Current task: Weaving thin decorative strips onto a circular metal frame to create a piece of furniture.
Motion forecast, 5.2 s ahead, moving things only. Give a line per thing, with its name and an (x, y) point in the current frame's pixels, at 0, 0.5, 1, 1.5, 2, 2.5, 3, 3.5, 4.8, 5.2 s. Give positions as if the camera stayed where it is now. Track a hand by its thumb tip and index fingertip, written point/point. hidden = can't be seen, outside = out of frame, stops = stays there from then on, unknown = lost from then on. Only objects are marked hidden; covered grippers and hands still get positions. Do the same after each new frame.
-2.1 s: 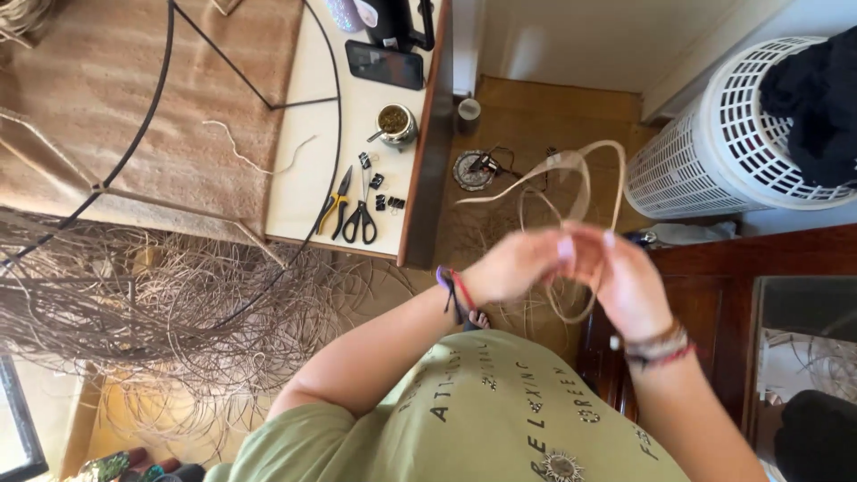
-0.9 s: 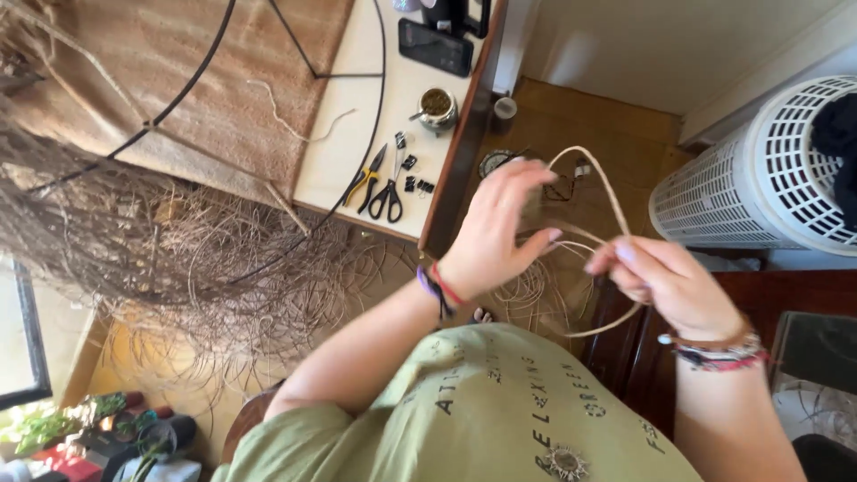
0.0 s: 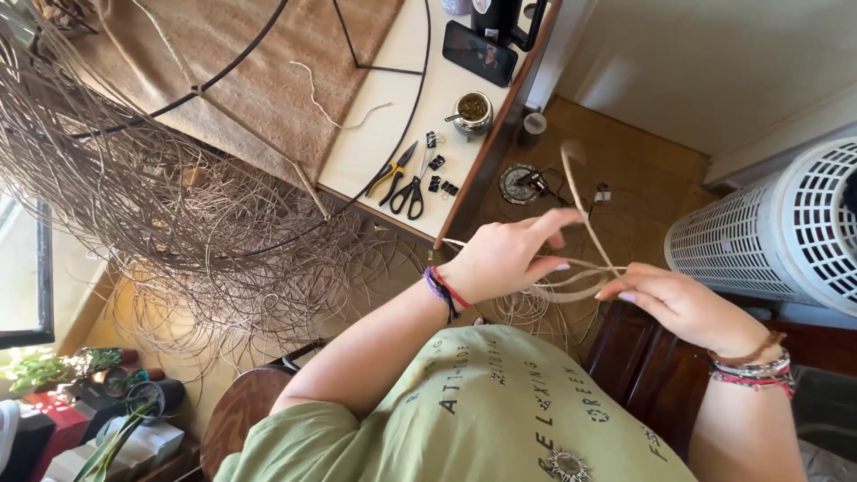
long tan paper cord: (596, 268) (581, 255) (560, 267) (543, 259) (528, 251) (521, 255) (498, 228) (453, 242) (331, 236) (315, 232)
left hand: (563, 263)/(580, 219) (570, 243)/(570, 266) (560, 257)/(559, 243) (531, 249)/(522, 251) (518, 250)/(507, 255) (507, 247)/(492, 253) (489, 252)/(480, 257) (433, 239)/(428, 241) (239, 223)/(247, 229) (229, 216)/(244, 218)
right hand: (623, 294)/(597, 296) (613, 258)/(596, 247) (561, 221)/(550, 224) (556, 222)/(535, 223) (536, 232)/(518, 232) (548, 229)/(528, 223) (503, 219)/(486, 225) (455, 216)/(446, 222) (417, 216)/(413, 229) (379, 222)/(373, 232)

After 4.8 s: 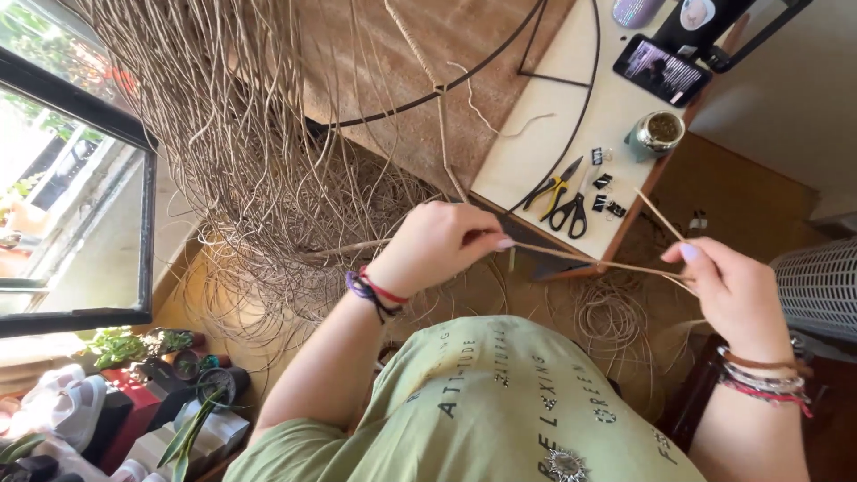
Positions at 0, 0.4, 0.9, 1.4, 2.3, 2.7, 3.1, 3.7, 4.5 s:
long tan paper cord: (589, 261) (575, 256) (557, 251) (568, 263) (553, 236) (565, 251) (557, 234) (548, 230) (527, 259)
left hand: (517, 242)/(505, 247) (507, 233)/(506, 234) (523, 237)/(525, 228) (561, 256)/(555, 245) (492, 194)/(504, 192) (562, 252)/(554, 181) (372, 218)/(381, 209) (385, 253)/(397, 235) (513, 290)/(501, 200)
right hand: (681, 247)/(660, 260) (639, 250)/(615, 259) (604, 260)/(581, 268) (589, 268)/(562, 275) (612, 271)/(599, 255) (586, 260)/(578, 258) (690, 275)/(673, 269) (693, 252)/(675, 248) (558, 257)/(549, 251)

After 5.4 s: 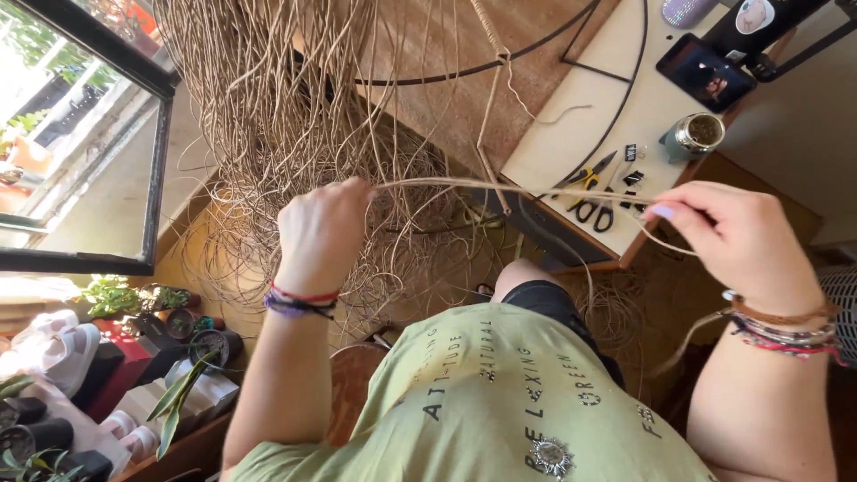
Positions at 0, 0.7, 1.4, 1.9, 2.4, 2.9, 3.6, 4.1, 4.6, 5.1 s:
long tan paper cord: (529, 190) (528, 221) (525, 194) (505, 123) (500, 60) outside outside outside outside outside
left hand: (383, 199)/(381, 194) (520, 250)/(518, 165) (518, 207)/(515, 182) (427, 109)/(427, 104) (415, 55)/(413, 57) outside outside outside outside outside
right hand: (656, 207)/(643, 213) (555, 225)/(552, 224) (540, 200)/(534, 194) (607, 141)/(586, 147) (600, 78)/(602, 82) outside outside outside outside outside

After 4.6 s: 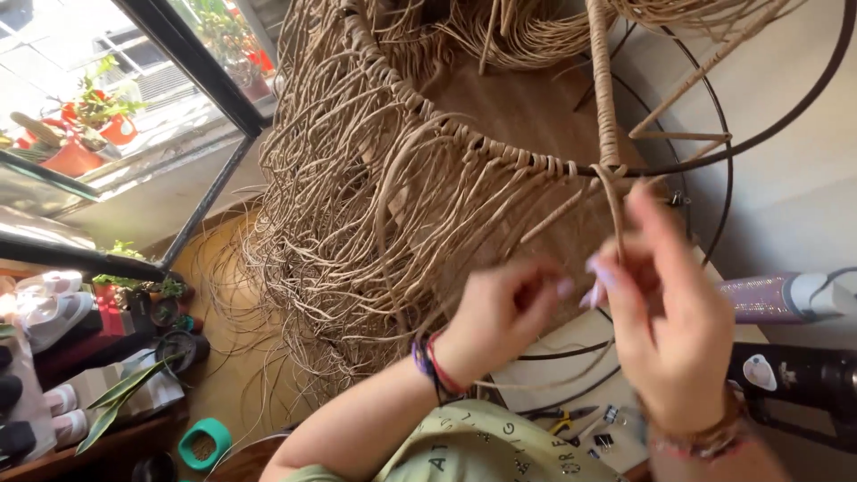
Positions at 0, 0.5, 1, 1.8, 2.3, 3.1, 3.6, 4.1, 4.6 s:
long tan paper cord: (616, 221) (605, 242) (570, 249) (558, 238) (568, 252) (569, 255) (567, 255) (563, 273) (563, 270)
left hand: (564, 287)/(566, 284) (604, 223)/(587, 214) (564, 319)/(564, 288) (490, 312)/(493, 344) (531, 301)/(527, 305) (559, 281)/(572, 298) (574, 306)/(578, 288) (552, 373)/(533, 386) (559, 333)/(552, 356)
right hand: (606, 260)/(619, 202) (591, 268)/(614, 279) (572, 294)/(564, 291) (551, 280)/(551, 283) (589, 284)/(579, 284) (579, 287)/(575, 285) (573, 271)/(569, 278) (577, 275)/(576, 288) (578, 268)/(576, 291)

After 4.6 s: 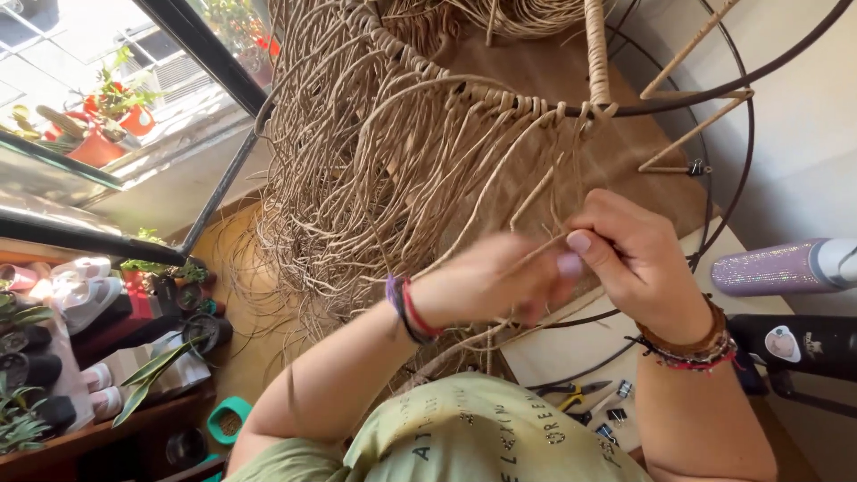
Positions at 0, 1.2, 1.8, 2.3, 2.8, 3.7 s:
long tan paper cord: (560, 228) (554, 214) (552, 207) (550, 215) (557, 209) (555, 187)
left hand: (556, 292)/(549, 317) (545, 269)/(541, 287) (548, 244)/(560, 275) (518, 289)/(512, 285) (531, 300)/(534, 305) (542, 280)/(515, 288)
right hand: (573, 223)/(573, 249) (563, 224)/(561, 238) (562, 215)/(560, 235) (560, 213)/(555, 232) (574, 210)/(566, 217) (563, 208)/(562, 227)

